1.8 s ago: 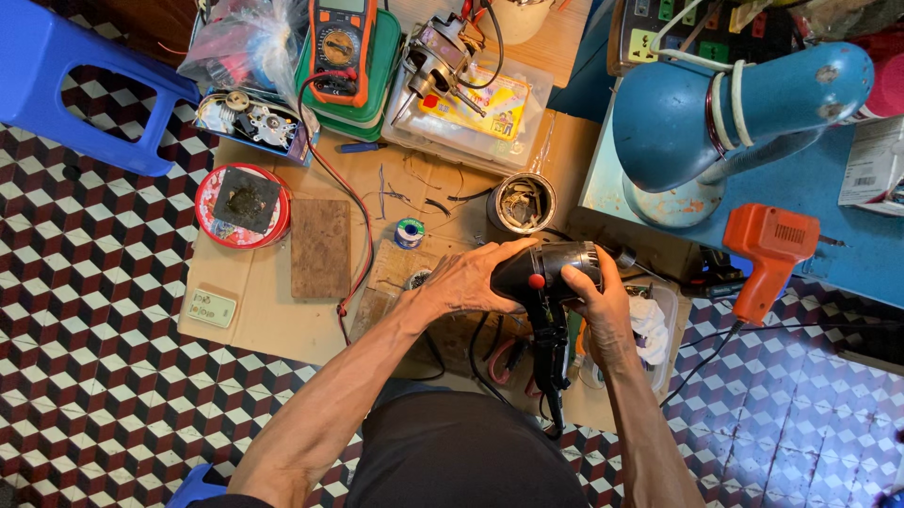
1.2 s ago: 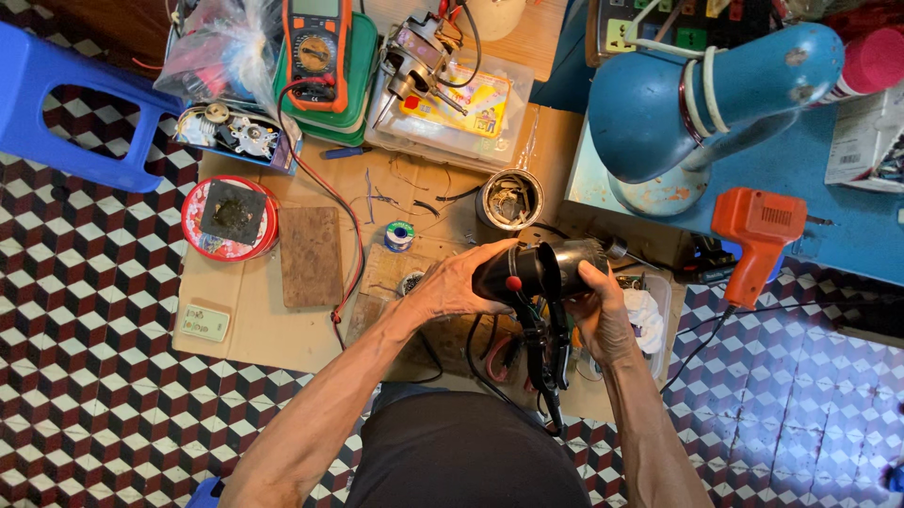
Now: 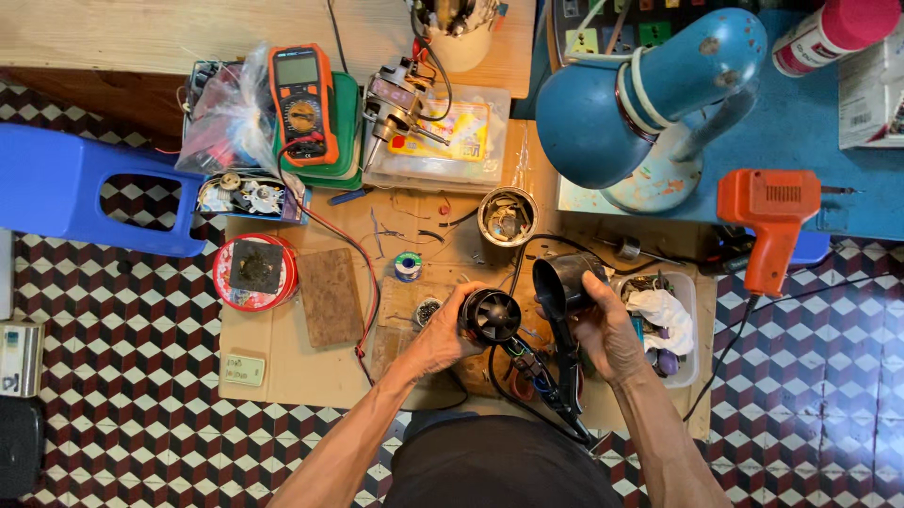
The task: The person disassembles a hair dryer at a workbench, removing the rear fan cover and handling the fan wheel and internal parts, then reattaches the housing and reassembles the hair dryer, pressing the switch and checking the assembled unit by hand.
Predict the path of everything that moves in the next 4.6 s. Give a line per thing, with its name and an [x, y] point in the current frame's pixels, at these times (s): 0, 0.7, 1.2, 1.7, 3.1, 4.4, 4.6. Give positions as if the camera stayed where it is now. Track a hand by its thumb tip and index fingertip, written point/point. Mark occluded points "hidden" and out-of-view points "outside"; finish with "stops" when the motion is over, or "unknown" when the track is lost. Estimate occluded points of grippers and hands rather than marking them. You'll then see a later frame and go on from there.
black hair dryer body with fan: [492, 317] [449, 348] [442, 354] [451, 371] [541, 301] [593, 274] [612, 275]
black rear fan cover with grille: [566, 284] [516, 297] stops
small red side cap: hidden hidden hidden hidden [518, 317] [556, 276] [578, 275]
small red side cap: [444, 209] [444, 209] [419, 232] hidden hidden hidden hidden
left hand: [493, 347]/[489, 289] [454, 371]/[441, 319] [454, 372]/[429, 323] [460, 378]/[435, 332] [529, 334]/[528, 265] [559, 223]/[602, 246] [583, 227]/[616, 253]
right hand: [590, 275]/[560, 270] [497, 317]/[527, 266] [416, 232]/[419, 221] [463, 256]/[472, 246] [572, 318]/[557, 316] [614, 310]/[610, 295] [635, 316]/[631, 301]

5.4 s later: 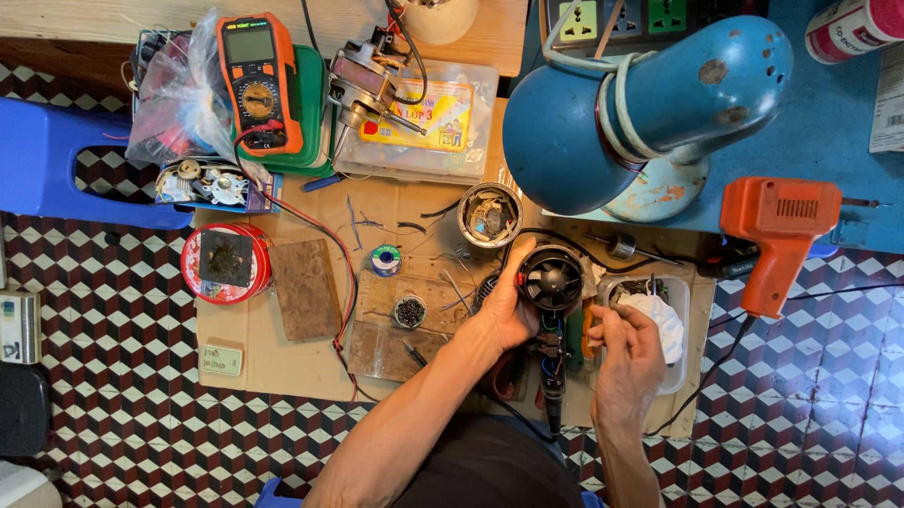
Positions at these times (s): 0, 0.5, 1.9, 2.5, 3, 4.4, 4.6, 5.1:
black hair dryer body with fan: [549, 281] [548, 292] [543, 296] [538, 299] [538, 301] [544, 309] [543, 311] [551, 318]
small red side cap: [520, 278] [518, 291] [513, 295] [507, 299] [507, 300] [513, 311] [512, 315] [520, 324]
small red side cap: hidden [614, 303] [599, 307] [587, 301] [579, 290] [575, 297] [573, 301] [582, 315]
left hand: [530, 239]/[561, 256] [529, 248]/[558, 269] [522, 253]/[553, 272] [518, 259]/[545, 276] [515, 260]/[544, 279] [508, 261]/[547, 281] [510, 262]/[549, 284] [519, 270]/[555, 291]
right hand: [609, 315]/[613, 305] [629, 314]/[619, 294] [613, 320]/[614, 297] [598, 305]/[598, 293] [587, 297]/[588, 288] [581, 311]/[586, 294] [579, 316]/[585, 295] [592, 329]/[591, 308]

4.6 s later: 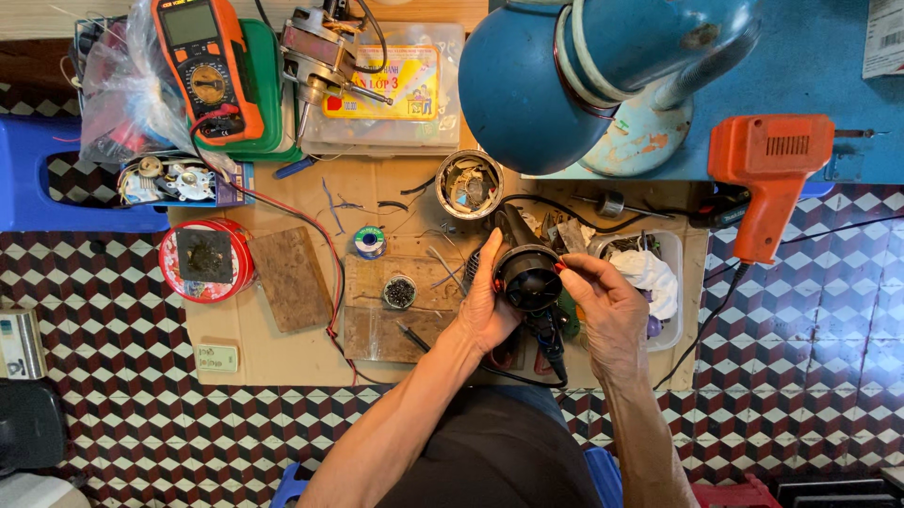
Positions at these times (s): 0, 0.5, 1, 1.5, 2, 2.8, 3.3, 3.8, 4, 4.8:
black hair dryer body with fan: [530, 278] [539, 284] [530, 284] [529, 284] [522, 288] [502, 291] [519, 289] [524, 292] stops
small red side cap: [559, 265] [570, 278] [559, 274] [559, 276] [556, 288] [527, 299] [552, 287] stops
left hand: [492, 231]/[534, 250] [502, 239]/[541, 257] [497, 241]/[532, 259] [494, 239]/[534, 258] [492, 239]/[541, 257] [479, 246]/[545, 250] [487, 242]/[537, 261] stops
right hand: [567, 279]/[572, 257] [581, 292]/[579, 271] [568, 286]/[567, 268] [566, 290]/[568, 278] [563, 301]/[567, 279] [529, 314]/[535, 297] [558, 301]/[565, 277] [565, 305]/[565, 285] stops

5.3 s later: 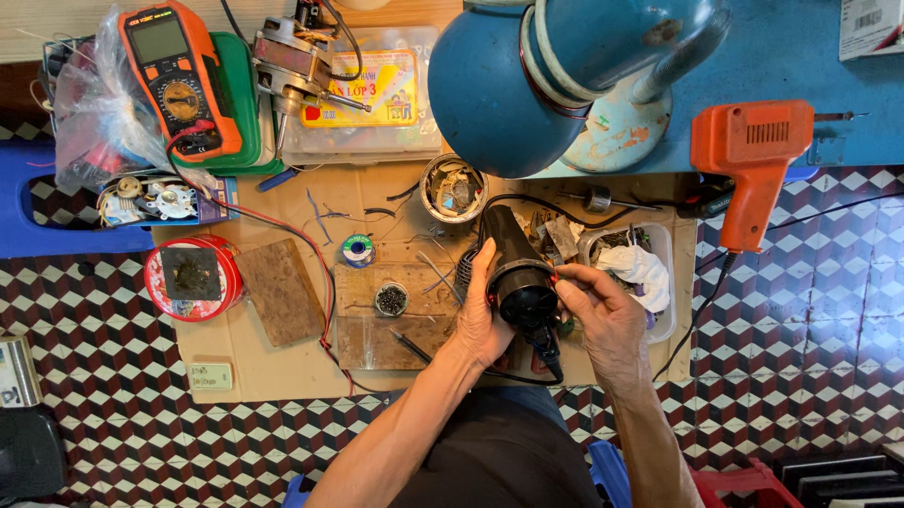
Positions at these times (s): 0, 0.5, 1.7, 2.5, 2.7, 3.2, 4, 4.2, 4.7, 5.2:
black hair dryer body with fan: [523, 289] [521, 291] [525, 282] [530, 285] [530, 275] [508, 249] [514, 203] [514, 200] [506, 203] [499, 208]
small red side cap: [492, 298] [490, 298] [492, 286] [496, 293] [497, 281] [476, 255] [481, 208] [478, 206] [473, 209] [463, 212]
small red side cap: [554, 278] [552, 281] [557, 271] [561, 273] [563, 264] [542, 235] [548, 191] [548, 187] [541, 191] [532, 196]
left hand: [483, 242]/[534, 258] [485, 244]/[533, 267] [493, 242]/[534, 257] [494, 242]/[534, 258] [500, 235]/[534, 247] [484, 214]/[528, 224] [475, 225]/[471, 196] [473, 228]/[470, 201] [469, 222]/[471, 209] [463, 220]/[463, 214]
right hand: [563, 290]/[561, 271] [561, 291]/[558, 275] [566, 284]/[560, 268] [575, 287]/[570, 270] [568, 315]/[574, 295] [496, 318]/[535, 282] [498, 282]/[540, 245] stops

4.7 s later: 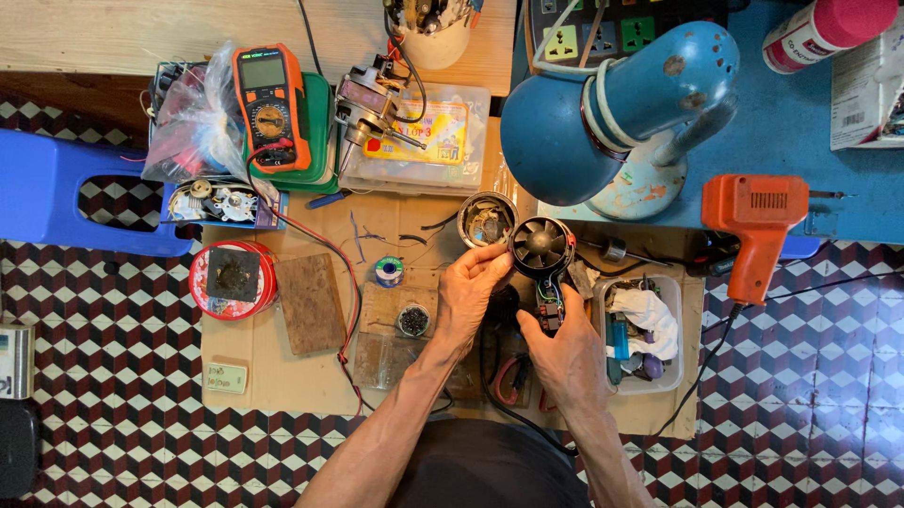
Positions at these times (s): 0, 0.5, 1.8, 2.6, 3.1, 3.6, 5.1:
black hair dryer body with fan: [540, 247] [532, 251] [537, 257] [545, 254] [539, 256] [538, 255] [526, 266]
small red side cap: [508, 248] [499, 251] [504, 263] [505, 266] [499, 258] [496, 262] [472, 275]
small red side cap: [572, 240] [563, 244] [568, 251] hidden hidden hidden [557, 259]
left hand: [505, 259]/[506, 248] [498, 257]/[498, 252] [502, 277]/[498, 258] [492, 263]/[490, 256] [494, 266]/[487, 250] [502, 274]/[499, 255] [462, 268]/[473, 266]
right hand: [523, 316]/[566, 286] [518, 317]/[559, 289] [526, 324]/[550, 294] [531, 323]/[550, 300] [525, 325]/[539, 303] [523, 324]/[539, 301] [520, 334]/[547, 301]

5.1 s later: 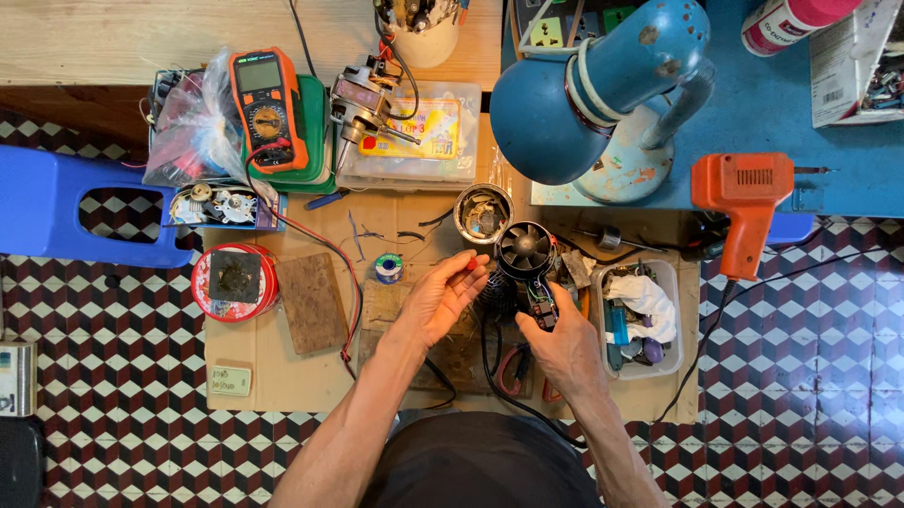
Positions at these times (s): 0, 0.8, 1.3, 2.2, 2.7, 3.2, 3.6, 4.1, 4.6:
small red side cap: [472, 262] [472, 262] [475, 259] [489, 253] stops
left hand: [462, 256]/[473, 254] [458, 255]/[473, 248] [462, 251]/[474, 249] [488, 256]/[490, 240] [489, 262]/[486, 236] [492, 265]/[486, 254] [488, 268]/[486, 257] [487, 266]/[485, 253] [485, 266]/[483, 250]

